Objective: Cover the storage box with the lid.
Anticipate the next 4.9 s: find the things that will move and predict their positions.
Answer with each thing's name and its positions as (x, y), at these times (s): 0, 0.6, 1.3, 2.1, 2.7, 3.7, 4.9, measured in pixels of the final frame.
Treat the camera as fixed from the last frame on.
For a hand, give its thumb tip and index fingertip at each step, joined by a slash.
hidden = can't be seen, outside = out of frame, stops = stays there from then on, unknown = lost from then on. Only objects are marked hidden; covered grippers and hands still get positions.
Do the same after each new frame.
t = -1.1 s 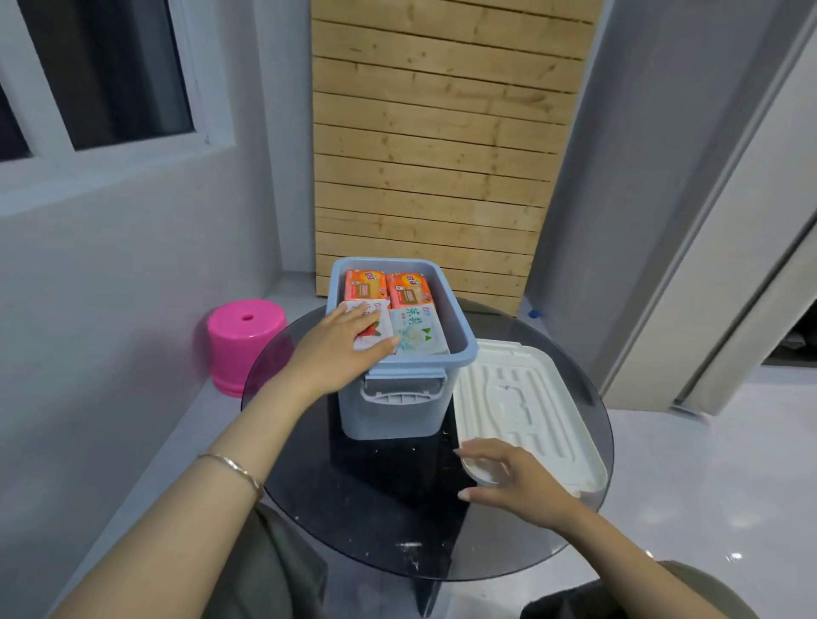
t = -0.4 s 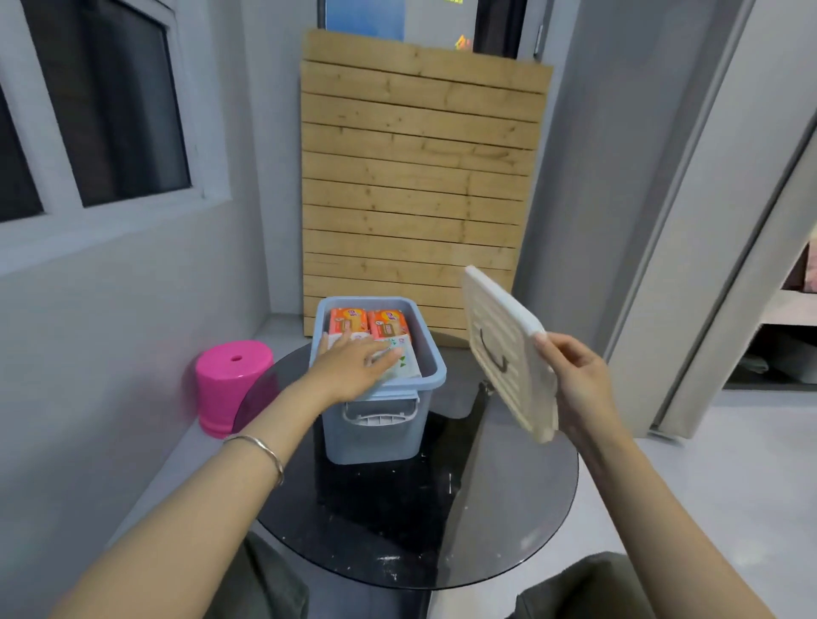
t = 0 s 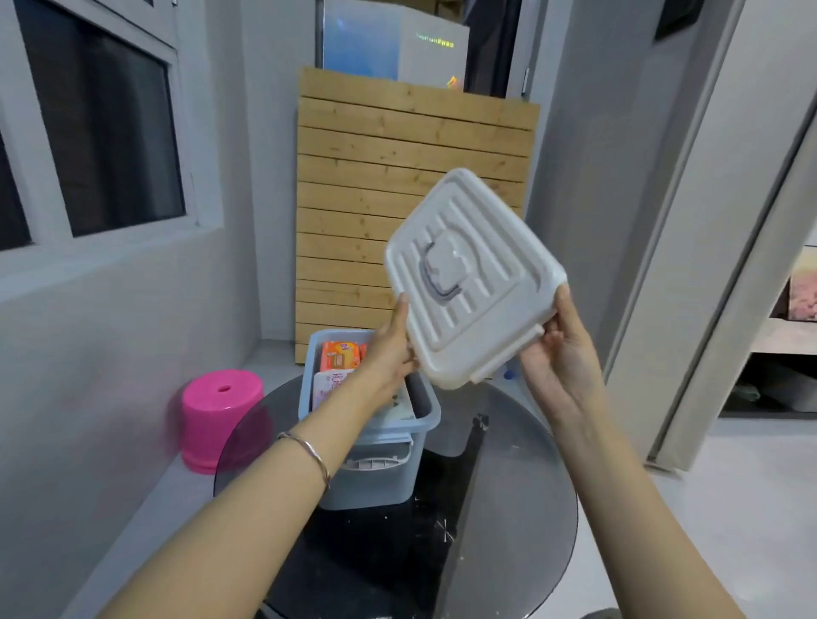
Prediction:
white plastic lid with handle: (470, 276) (368, 371) (398, 379) (422, 377) (407, 389) (399, 389) (421, 391)
blue plastic storage box: (368, 428) (368, 428) (385, 426) (409, 415) (405, 426) (399, 426) (382, 419)
left hand: (408, 297)/(426, 311) (327, 367)/(326, 377) (378, 397)/(374, 407) (350, 346)/(344, 359) (339, 381)/(312, 382) (347, 353)/(335, 353) (319, 369)/(324, 367)
right hand: (551, 285)/(533, 275) (422, 385)/(446, 423) (451, 393)/(472, 403) (489, 399)/(489, 388) (478, 387)/(475, 399) (476, 369)/(492, 359) (342, 361)/(350, 344)

